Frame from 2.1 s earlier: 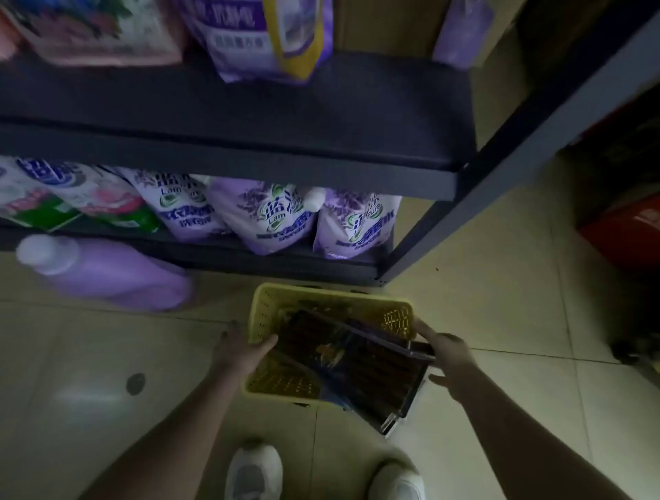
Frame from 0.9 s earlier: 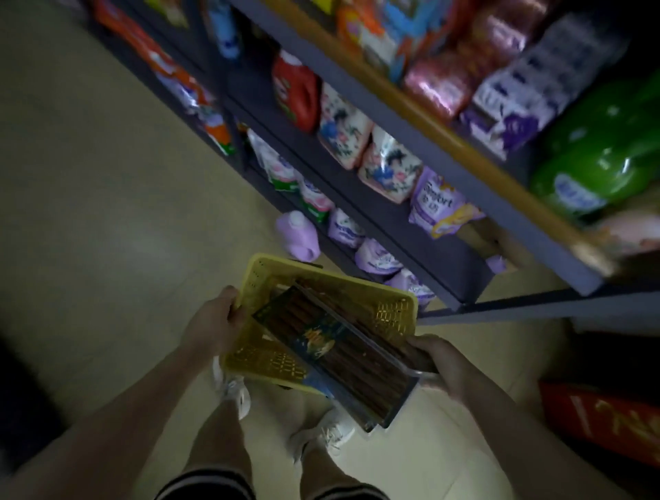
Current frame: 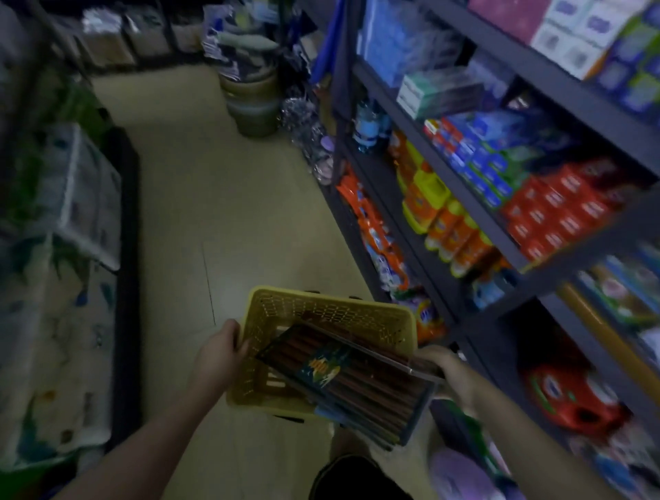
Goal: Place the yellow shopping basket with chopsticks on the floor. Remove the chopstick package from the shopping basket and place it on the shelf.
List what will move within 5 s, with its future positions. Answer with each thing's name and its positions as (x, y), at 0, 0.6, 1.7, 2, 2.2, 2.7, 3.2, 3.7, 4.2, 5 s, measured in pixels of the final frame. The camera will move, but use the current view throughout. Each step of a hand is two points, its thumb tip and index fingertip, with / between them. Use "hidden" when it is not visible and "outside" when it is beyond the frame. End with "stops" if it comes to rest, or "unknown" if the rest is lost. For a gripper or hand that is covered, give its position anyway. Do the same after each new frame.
yellow shopping basket: (322, 354) (250, 128) outside outside outside outside stops
pack of brown chopsticks: (345, 381) (345, 381) (345, 381) (345, 381) (345, 381) (345, 381) (345, 381) (345, 381) (237, 2) outside
pack of brown chopsticks: (376, 348) (283, 125) outside outside outside outside outside outside outside outside
left hand: (250, 339)/(244, 340) (200, 128)/(196, 128) outside outside outside outside outside outside outside outside
right hand: (407, 346)/(407, 355) (306, 116)/(306, 114) outside outside outside (249, 1)/outside outside outside outside/(253, 3) outside

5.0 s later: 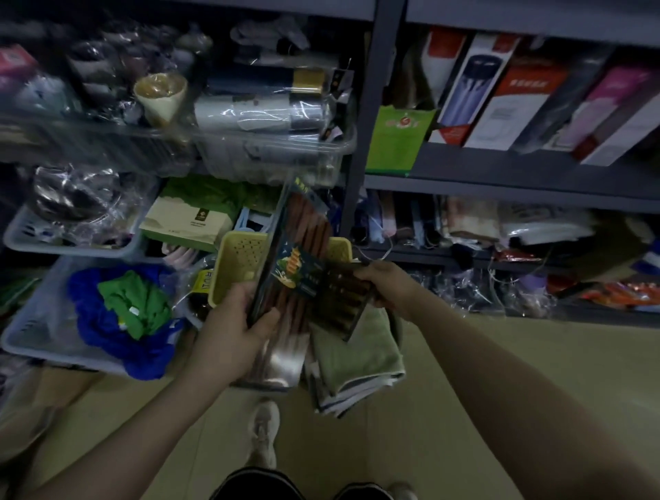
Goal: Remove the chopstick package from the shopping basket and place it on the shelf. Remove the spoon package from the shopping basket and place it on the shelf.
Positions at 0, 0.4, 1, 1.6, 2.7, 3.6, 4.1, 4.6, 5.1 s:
pack of brown chopsticks: (335, 296) (467, 265) outside outside outside hidden hidden hidden hidden
pack of brown chopsticks: (287, 283) (588, 315) outside outside outside hidden hidden hidden hidden
chopstick pack with white back: hidden hidden hidden hidden hidden hidden (299, 289) (309, 233) (261, 302)
left hand: (276, 307)/(266, 286) (437, 332)/(432, 307) outside outside outside (562, 206)/(531, 204) (284, 344)/(283, 338) (296, 269)/(261, 248) (256, 275)/(231, 270)
right hand: (355, 272)/(363, 281) (636, 306)/(641, 318) outside outside outside (621, 181)/(596, 187) (345, 289)/(318, 277) (329, 200)/(319, 197) (295, 235)/(285, 234)

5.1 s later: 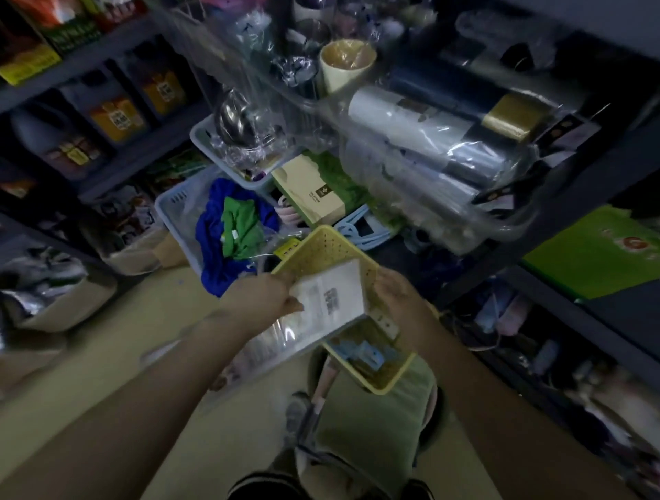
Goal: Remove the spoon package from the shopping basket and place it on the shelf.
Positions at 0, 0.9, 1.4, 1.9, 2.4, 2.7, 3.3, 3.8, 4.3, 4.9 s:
chopstick pack with white back: (294, 325) (284, 285) (285, 276) (268, 306) (264, 296) (311, 322) hidden hidden hidden hidden
bunch of packaged spoons: (369, 345) (369, 345) (364, 316) (354, 319) (350, 330) (404, 356) hidden hidden hidden hidden
left hand: (306, 297)/(290, 274) (281, 282)/(267, 268) (292, 259)/(282, 240) (263, 301)/(249, 290) (265, 286)/(252, 277) (309, 313)/(292, 300) unknown
right hand: (373, 282)/(368, 271) (356, 323)/(369, 320) (386, 340)/(392, 352) (329, 325)/(358, 308) (341, 325)/(347, 331) (391, 369)/(392, 365) unknown

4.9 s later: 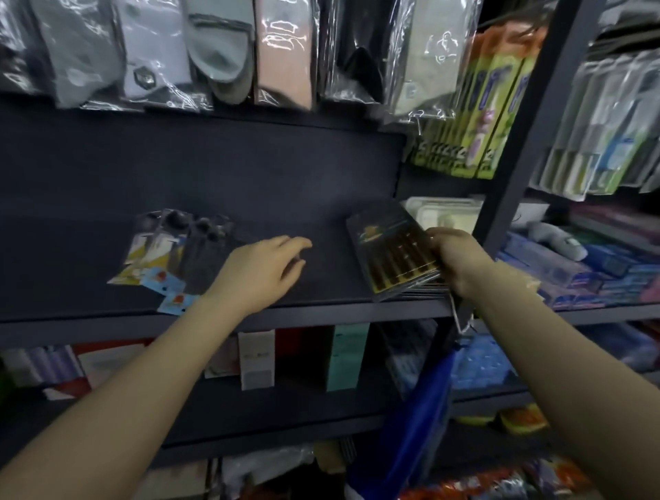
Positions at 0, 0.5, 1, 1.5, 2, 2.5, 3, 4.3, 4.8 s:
chopstick pack with white back: (392, 250) (360, 252) (342, 261) hidden hidden hidden hidden hidden hidden
left hand: (303, 256)/(313, 233) (283, 281)/(290, 262) (142, 373)/(148, 359) outside outside unknown
right hand: (428, 248)/(412, 241) (394, 254)/(387, 242) (215, 315)/(201, 306) outside outside unknown

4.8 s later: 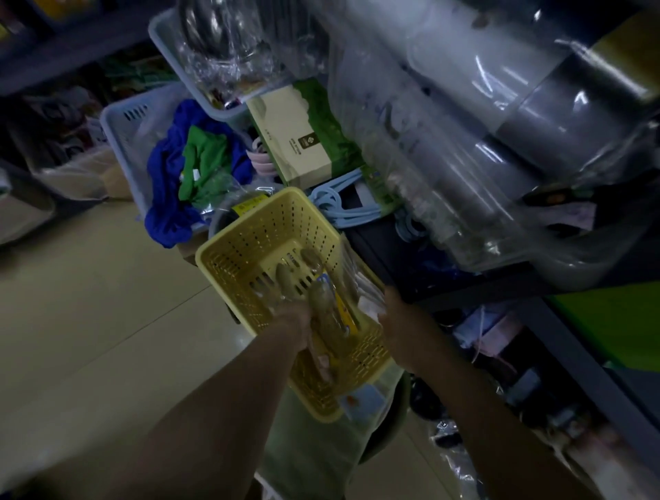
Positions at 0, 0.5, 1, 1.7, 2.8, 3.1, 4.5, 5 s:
clear spoon packet with blue tag: (328, 345) (335, 313) (343, 313) (534, 388) hidden hidden hidden hidden
yellow-card spoon packet: (363, 283) (377, 281) (383, 288) outside hidden hidden hidden hidden
yellow-card spoon packet: (367, 289) (381, 286) (387, 290) outside hidden hidden hidden hidden
yellow-card spoon packet: (330, 294) (330, 294) (330, 294) hidden hidden hidden hidden (324, 275)
left hand: (315, 310)/(319, 313) (355, 291)/(343, 306) (350, 300)/(349, 308) outside/(541, 428) unknown
right hand: (382, 312)/(380, 289) (390, 313)/(388, 288) (386, 312)/(389, 287) outside unknown

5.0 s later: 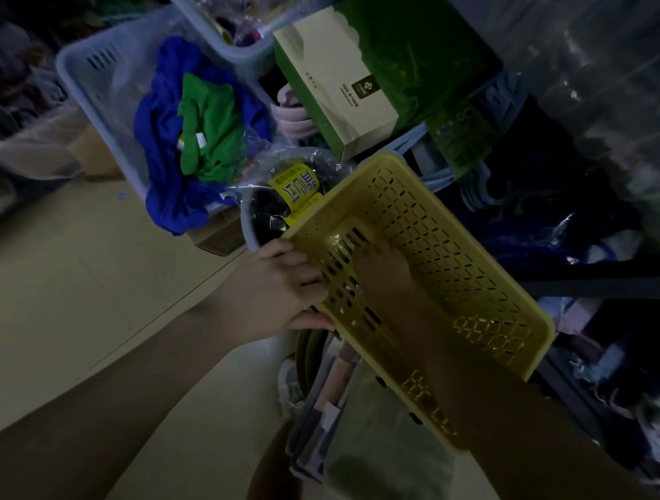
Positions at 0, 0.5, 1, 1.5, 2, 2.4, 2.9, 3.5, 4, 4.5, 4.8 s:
yellow-card spoon packet: (376, 258) (407, 272) hidden hidden hidden hidden hidden hidden hidden hidden hidden
left hand: (336, 319)/(313, 295) (393, 324)/(360, 294) unknown
right hand: (363, 263)/(362, 249) (447, 299)/(437, 302) unknown

